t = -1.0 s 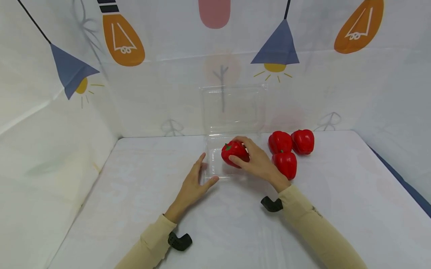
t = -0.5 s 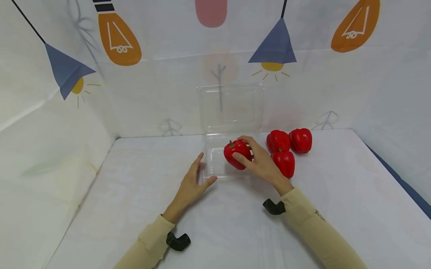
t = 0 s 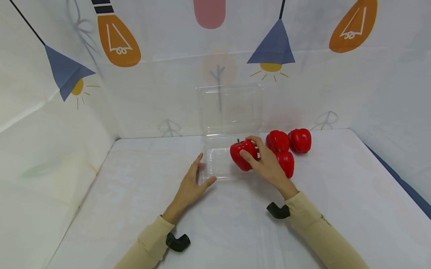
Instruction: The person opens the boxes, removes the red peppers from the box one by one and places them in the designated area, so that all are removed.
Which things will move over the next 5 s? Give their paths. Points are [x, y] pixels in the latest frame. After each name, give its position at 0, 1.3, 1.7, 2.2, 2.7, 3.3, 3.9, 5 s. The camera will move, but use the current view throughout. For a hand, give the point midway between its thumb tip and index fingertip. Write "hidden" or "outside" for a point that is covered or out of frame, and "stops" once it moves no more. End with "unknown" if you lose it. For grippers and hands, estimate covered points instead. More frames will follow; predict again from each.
red bell pepper: [244, 155] [265, 154] [276, 151] [283, 149] [288, 149] [292, 150] [299, 149] [308, 155]
right hand: [244, 149] [268, 145] [282, 139] [287, 139] [294, 138] [299, 138] [306, 137] [314, 144]

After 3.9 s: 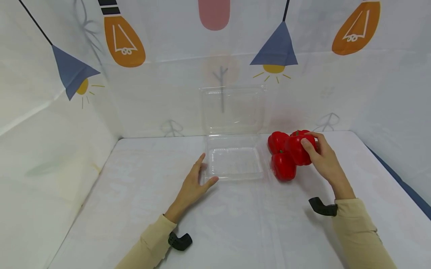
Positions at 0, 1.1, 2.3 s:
red bell pepper: [302, 150] [310, 156] [311, 162]
right hand: [309, 138] [316, 145] [317, 153]

